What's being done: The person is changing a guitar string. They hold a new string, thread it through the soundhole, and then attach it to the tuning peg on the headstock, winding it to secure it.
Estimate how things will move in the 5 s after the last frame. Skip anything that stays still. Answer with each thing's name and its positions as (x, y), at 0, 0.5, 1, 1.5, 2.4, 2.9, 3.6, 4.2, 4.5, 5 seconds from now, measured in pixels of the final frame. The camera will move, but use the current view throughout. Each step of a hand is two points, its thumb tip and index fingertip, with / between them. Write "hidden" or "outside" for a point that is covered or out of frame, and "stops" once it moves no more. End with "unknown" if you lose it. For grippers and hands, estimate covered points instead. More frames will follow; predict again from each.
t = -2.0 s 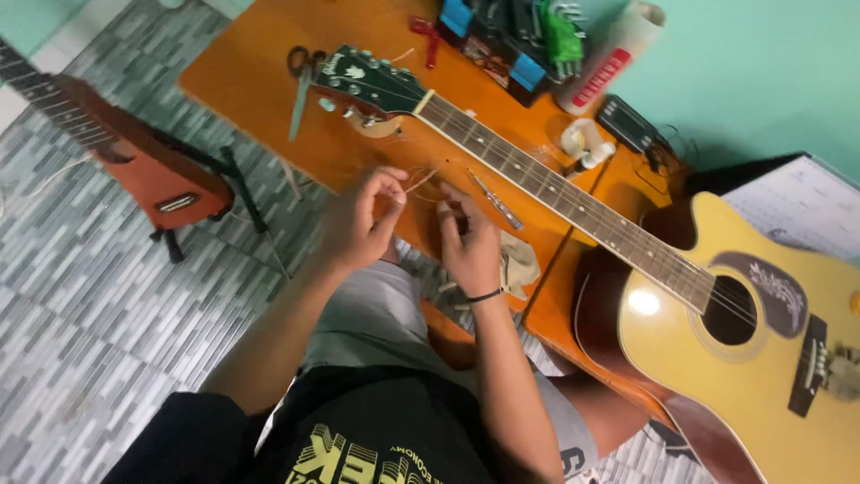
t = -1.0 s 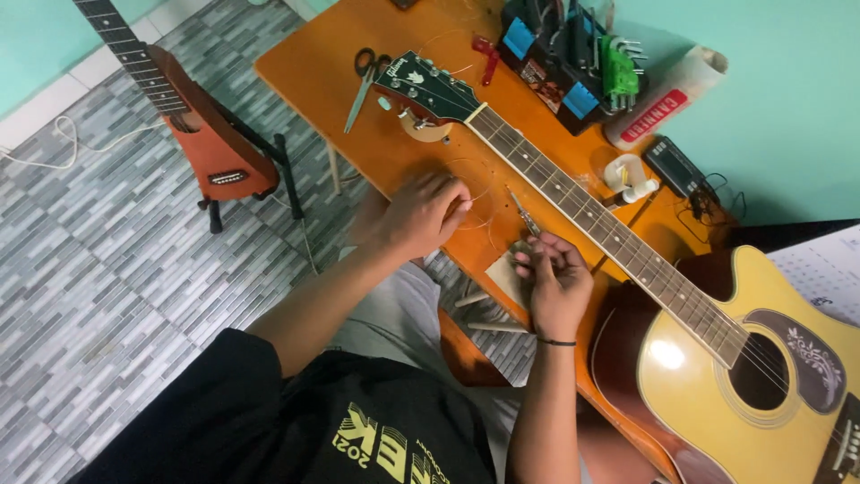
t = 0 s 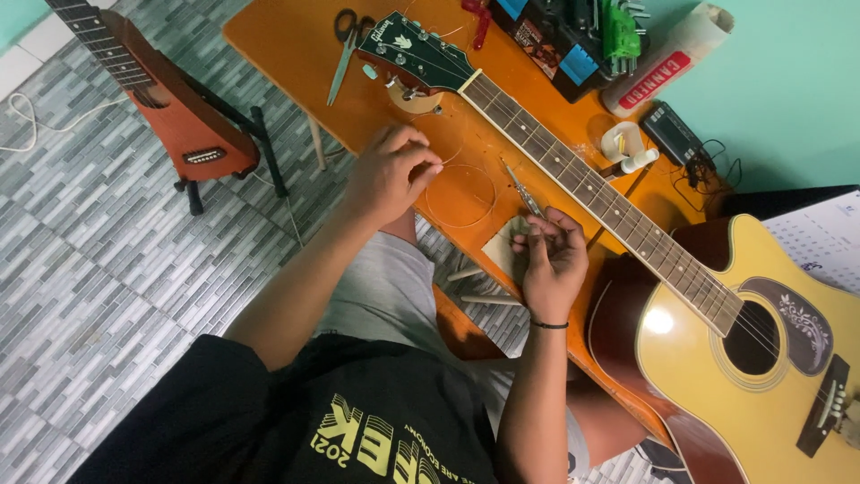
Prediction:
coiled bronze guitar string: (461, 196) (461, 196) (472, 194) (505, 202) (593, 297) (602, 304) (615, 330) (610, 328) (609, 339) (613, 343)
left hand: (435, 166)/(430, 165) (429, 168)/(431, 152) (472, 226)/(464, 221) (479, 213)/(477, 216) (509, 242)/(497, 256) (521, 246)/(507, 258) (543, 271)/(512, 278) (542, 254)/(516, 266) (536, 250)/(513, 265) (558, 284)/(541, 284)
right hand: (537, 229)/(546, 211) (542, 229)/(554, 211) (547, 231)/(567, 206) (557, 233)/(573, 207) (638, 307)/(648, 294) (664, 313)/(673, 306) (662, 322)/(673, 318) (648, 310)/(674, 319) (642, 328)/(684, 330) (643, 327)/(678, 333)

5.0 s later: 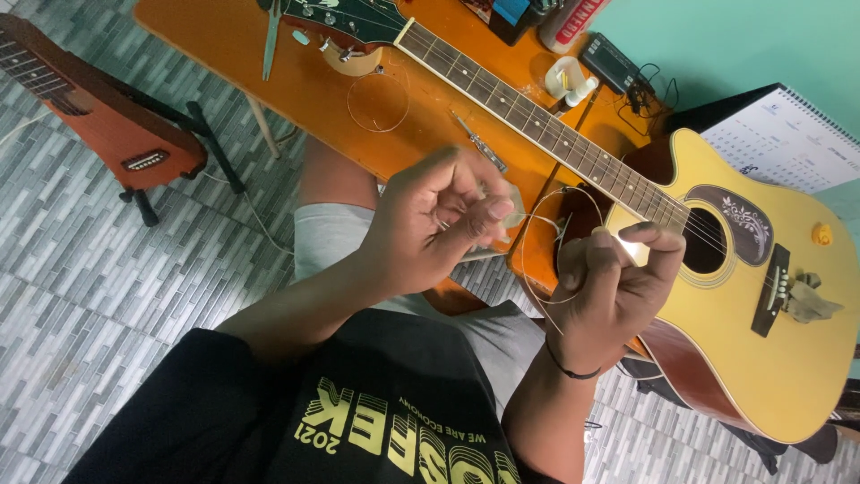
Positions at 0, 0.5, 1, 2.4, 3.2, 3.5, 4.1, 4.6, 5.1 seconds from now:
coiled bronze guitar string: (559, 242) (549, 247) (549, 236) (570, 225) (567, 207) (539, 216) (508, 206) hidden hidden
thin steel guitar string: hidden hidden hidden (410, 134) (431, 153) (431, 153) (431, 153) (425, 148) (460, 167)
left hand: (508, 204)/(494, 210) (511, 223)/(484, 243) (510, 273)/(494, 259) (413, 120)/(409, 111) (477, 171)/(477, 166) (508, 255)/(516, 242) (441, 189)/(435, 181) (407, 148)/(402, 149) (441, 170)/(443, 173)
right hand: (596, 239)/(626, 237) (597, 241)/(626, 237) (595, 218)/(607, 216) (582, 218)/(592, 212) (569, 211)/(582, 202) (559, 216)/(571, 206) (514, 200)/(516, 192) (513, 152)/(523, 145) (495, 177)/(490, 169)

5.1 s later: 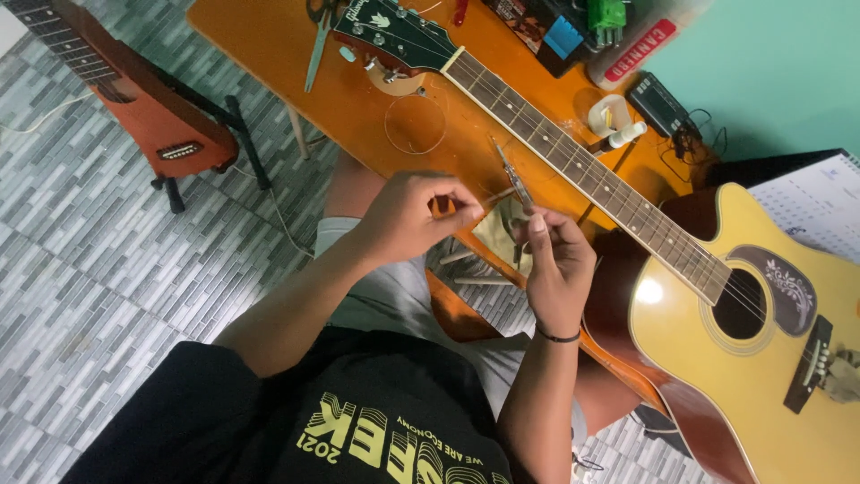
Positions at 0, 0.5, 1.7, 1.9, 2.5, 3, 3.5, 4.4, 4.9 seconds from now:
thin steel guitar string: (497, 204) (548, 237) (568, 306) (561, 303) (557, 288) (536, 291) (509, 278) (535, 269) (604, 295)
left hand: (477, 207)/(478, 209) (515, 249)/(514, 250) (528, 305)/(556, 344) (505, 291)/(525, 329) (513, 285)/(534, 281) (505, 292)/(512, 268) (494, 254)/(501, 254) (467, 195)/(473, 216) (453, 186)/(444, 188)
right hand: (532, 217)/(526, 207) (574, 245)/(591, 241) (591, 292)/(619, 288) (590, 290)/(618, 293) (576, 296)/(600, 269) (558, 293)/(591, 280) (518, 287)/(515, 297) (640, 287)/(624, 290) (664, 307)/(650, 305)

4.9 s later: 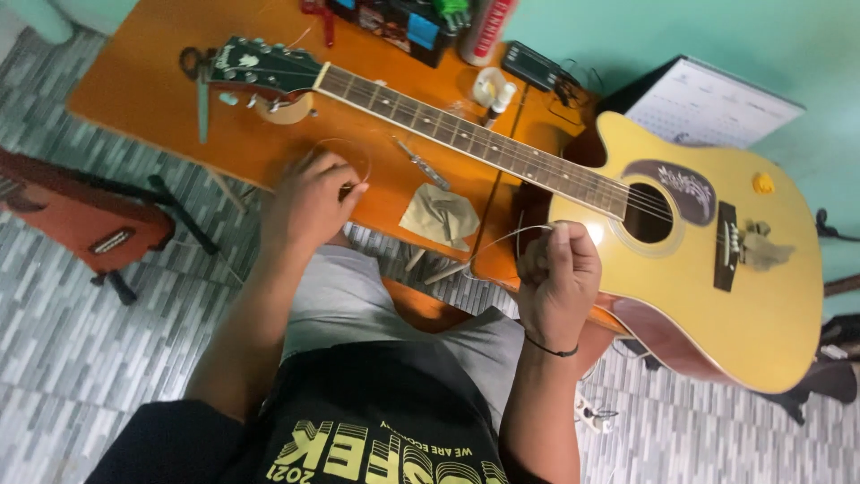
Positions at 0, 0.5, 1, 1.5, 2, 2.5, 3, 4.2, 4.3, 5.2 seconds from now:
thin steel guitar string: (511, 238) (489, 238) (487, 238) (466, 258) (457, 255) (465, 249) (467, 249) (466, 252) (463, 253) (465, 237)
left hand: (359, 186)/(351, 190) (465, 252)/(473, 272) (465, 245)/(487, 229) (447, 235)/(446, 270) (444, 228)/(451, 266) (465, 263)/(452, 268) (455, 250)/(443, 242) (437, 276)/(453, 280) (447, 284)/(455, 278) (449, 228)/(461, 216)
right hand: (561, 230)/(549, 233) (514, 233)/(511, 236) (499, 242)/(498, 241) (472, 253)/(471, 255) (456, 258)/(465, 247) (464, 252)/(499, 208) (476, 246)/(492, 240) (484, 249)/(495, 234) (481, 250)/(494, 235) (475, 246)/(505, 220)

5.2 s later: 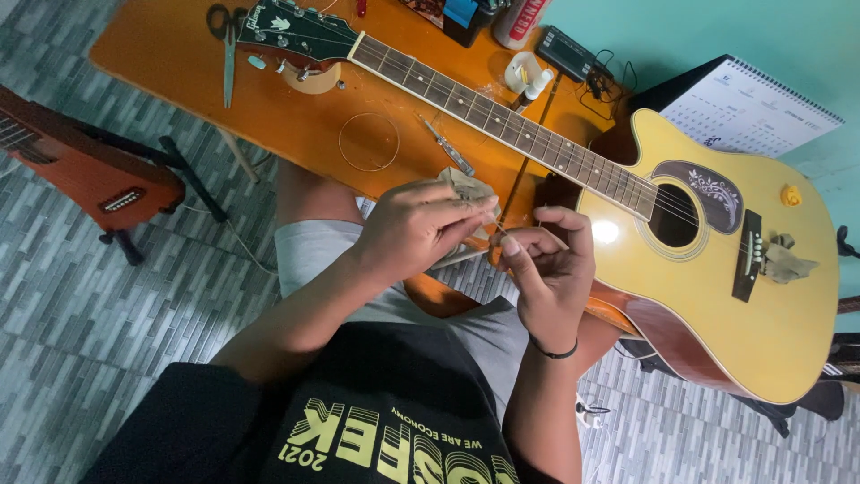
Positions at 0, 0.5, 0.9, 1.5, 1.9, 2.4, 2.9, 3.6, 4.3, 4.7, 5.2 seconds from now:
thin steel guitar string: (499, 227) (504, 223) (521, 216) (515, 226) (501, 207) (510, 218) (526, 224) (518, 226) (527, 232) (529, 218) (511, 243)
left hand: (485, 217)/(498, 206) (486, 223)/(511, 193) (492, 244)/(504, 233) (502, 228)/(500, 236) (474, 167)/(459, 183) (501, 233)/(469, 223) (510, 220)/(541, 206) (495, 226)/(496, 221) (502, 245)/(538, 210) (501, 237)/(504, 223) (502, 251)/(471, 227)
right hand: (507, 238)/(540, 214) (506, 230)/(500, 232) (549, 219)/(536, 217) (533, 216)/(520, 214) (517, 257)/(518, 263) (521, 210)/(531, 232) (534, 225)/(514, 233) (523, 230)/(542, 242) (536, 244)/(524, 234) (572, 245)/(553, 257) (511, 244)/(518, 244)

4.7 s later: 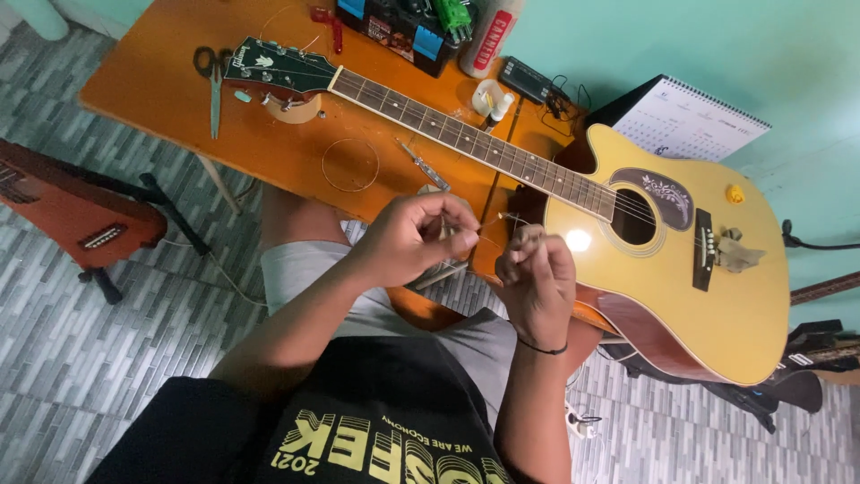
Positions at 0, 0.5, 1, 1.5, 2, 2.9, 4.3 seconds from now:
thin steel guitar string: (500, 221) (486, 244) (500, 225) (498, 243) (506, 245) (496, 243) (490, 232)
left hand: (475, 238)/(478, 226) (478, 251)/(449, 232) (477, 263)/(495, 219) (468, 255)/(480, 226) (483, 253)/(481, 251) (468, 256)/(464, 238) (431, 192)/(442, 166)
right hand: (541, 244)/(525, 256) (486, 246)/(493, 246) (513, 248)/(514, 248) (539, 233)/(525, 234) (548, 237)/(538, 240) (554, 252)/(545, 256) (557, 233)/(548, 228)

